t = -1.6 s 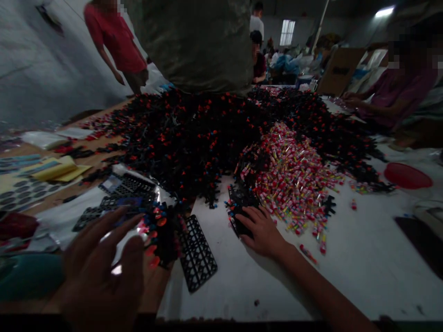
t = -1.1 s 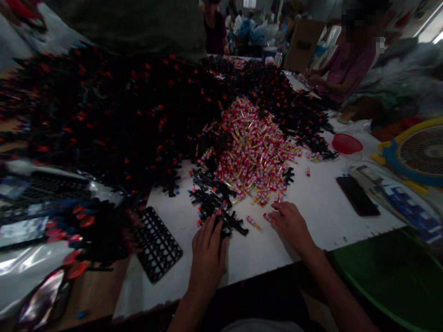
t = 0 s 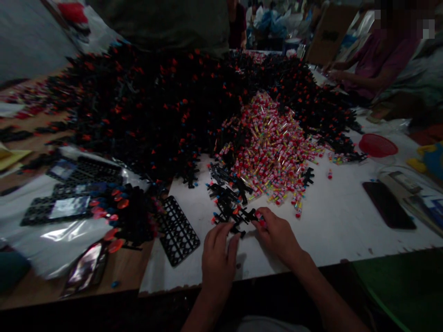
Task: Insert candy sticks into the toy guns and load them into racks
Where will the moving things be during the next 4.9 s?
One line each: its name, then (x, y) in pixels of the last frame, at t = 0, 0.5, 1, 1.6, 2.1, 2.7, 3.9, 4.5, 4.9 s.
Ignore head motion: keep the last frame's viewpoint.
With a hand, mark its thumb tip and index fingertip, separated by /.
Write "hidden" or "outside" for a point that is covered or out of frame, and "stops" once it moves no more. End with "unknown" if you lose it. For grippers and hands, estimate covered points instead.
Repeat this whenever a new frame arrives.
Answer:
black toy gun: (239, 219) (238, 225) (238, 224) (235, 224) (234, 226) (272, 188) stops
pink-capped candy stick: (261, 219) (267, 225) (265, 229) (261, 230) (258, 235) hidden hidden hidden hidden
pink-capped candy stick: hidden hidden hidden hidden hidden (282, 217) (249, 230) (247, 231) (250, 233)
left hand: (237, 234)/(235, 221) (243, 224)/(243, 222) (243, 224)/(241, 221) (244, 223)/(242, 222) (241, 225)/(239, 223) (228, 223)/(228, 221) (241, 229)/(241, 229) stops
right hand: (254, 223)/(253, 215) (264, 230)/(260, 222) (260, 232)/(259, 229) (258, 234)/(258, 230) (252, 246)/(255, 232) (274, 207)/(272, 197) (252, 236)/(243, 226) (251, 236)/(241, 228) (244, 240)/(251, 212)

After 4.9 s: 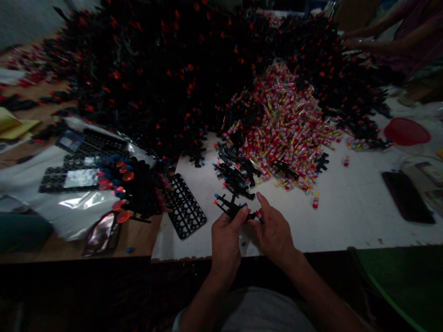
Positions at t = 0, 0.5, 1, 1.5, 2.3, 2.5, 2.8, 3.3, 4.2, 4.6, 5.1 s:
black toy gun: (233, 207) (231, 209) (233, 209) (233, 206) (319, 176) (325, 191) stops
black toy gun: hidden hidden hidden (238, 189) (243, 199) (242, 200) (238, 201) (233, 205) (234, 206) (250, 189) (285, 171)
pink-capped candy stick: hidden hidden hidden hidden (284, 184) (279, 183) (254, 209) (261, 209) (258, 212) (271, 204) hidden
left hand: (248, 209)/(247, 209) (246, 210)/(245, 206) (248, 209)/(247, 207) (250, 207)/(249, 207) (243, 212)/(247, 200) (237, 211)/(239, 204) (246, 211)/(246, 216) (248, 208)/(248, 209) (247, 209)/(248, 209) (253, 204)/(254, 200) (245, 208)/(250, 198)
right hand: (250, 222)/(259, 195) (251, 219)/(254, 198) (251, 219)/(252, 205) (251, 218)/(250, 211) (290, 190)/(285, 187) (281, 189)/(278, 188) (255, 212)/(253, 210) (262, 214)/(257, 212) (256, 219)/(251, 213) (270, 206)/(270, 201) (259, 198)/(263, 193)

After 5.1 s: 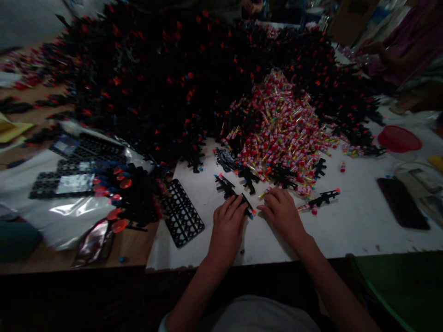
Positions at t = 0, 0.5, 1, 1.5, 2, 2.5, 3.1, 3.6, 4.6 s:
black toy gun: (242, 203) (241, 213) (242, 194) (230, 213) (232, 212) (230, 213) (229, 212) (232, 212) (285, 176)
pink-capped candy stick: (264, 196) (265, 192) (272, 195) (259, 215) (258, 215) (255, 216) (254, 220) (257, 221) hidden
left hand: (244, 215)/(249, 204) (246, 217)/(235, 205) (237, 212)/(223, 199) (246, 214)/(246, 215) (248, 215)/(249, 215) (247, 213)/(247, 216) (245, 214)/(244, 220) (248, 213)/(248, 216) (246, 198)/(243, 196)
right hand: (258, 204)/(261, 199) (268, 197)/(265, 191) (267, 197)/(266, 202) (261, 220)/(253, 207) (262, 219)/(255, 215) (257, 220)/(247, 216) (258, 225)/(247, 216) (254, 227)/(253, 210) (248, 196)/(245, 197)

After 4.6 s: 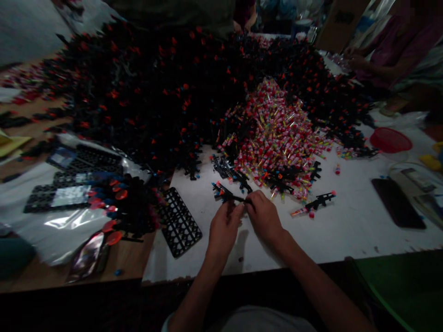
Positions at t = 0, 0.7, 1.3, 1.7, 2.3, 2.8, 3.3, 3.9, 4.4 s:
black toy gun: (230, 196) (220, 210) (219, 212) (221, 213) (221, 213) (225, 214) (275, 191) stops
black toy gun: hidden (223, 196) (223, 196) (223, 196) (223, 196) (223, 196) (224, 197) (217, 207) (221, 219)
pink-capped candy stick: hidden hidden (247, 192) (247, 213) (246, 216) (248, 214) hidden hidden hidden
pink-capped candy stick: hidden hidden hidden hidden hidden hidden (248, 215) (234, 210) (248, 216)
left hand: (243, 205)/(240, 203) (231, 211)/(230, 209) (234, 213)/(230, 210) (237, 216)/(233, 211) (237, 214)/(233, 213) (240, 216)/(235, 211) (222, 202)/(219, 192) (224, 206)/(228, 213) (228, 213)/(230, 215)
right hand: (245, 203)/(242, 204) (252, 188)/(247, 184) (251, 196)/(246, 192) (252, 218)/(244, 213) (251, 220)/(243, 215) (246, 227)/(246, 224) (258, 214)/(248, 212) (238, 213)/(234, 209) (249, 221)/(242, 215)

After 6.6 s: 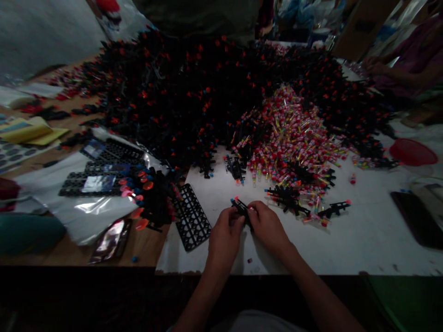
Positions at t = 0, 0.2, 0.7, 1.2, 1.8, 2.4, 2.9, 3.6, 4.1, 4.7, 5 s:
black toy gun: (242, 209) (239, 212) (239, 213) (239, 214) (238, 215) (239, 213) (295, 172) hidden hidden hidden hidden
black toy gun: hidden hidden hidden hidden hidden (239, 170) (234, 167) (239, 188) (249, 194) (268, 206) (270, 214)
pink-capped candy stick: hidden hidden hidden hidden hidden hidden hidden (253, 177) (266, 190) (287, 213) (287, 222)
left hand: (245, 218)/(241, 211) (246, 218)/(244, 211) (250, 218)/(245, 211) (253, 218)/(246, 214) (250, 218)/(243, 217) (252, 217)/(245, 213) (245, 175)/(236, 170) (233, 196)/(235, 189) unknown
right hand: (252, 209)/(248, 210) (248, 214)/(243, 214) (259, 227)/(257, 218) (266, 227)/(263, 220) (264, 231)/(259, 226) (261, 231)/(264, 214) (287, 182)/(293, 172) (255, 182)/(250, 175) unknown

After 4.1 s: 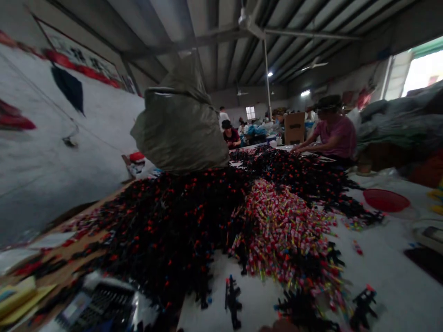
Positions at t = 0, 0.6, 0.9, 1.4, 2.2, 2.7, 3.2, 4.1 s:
black toy gun: (258, 327) outside outside outside (303, 275) (303, 278) stops
black toy gun: (233, 301) (233, 301) (233, 301) (233, 301) (237, 293) (237, 317) outside outside
pink-capped candy stick: (279, 308) outside outside outside hidden hidden hidden hidden
pink-capped candy stick: hidden hidden hidden hidden hidden (262, 278) outside outside

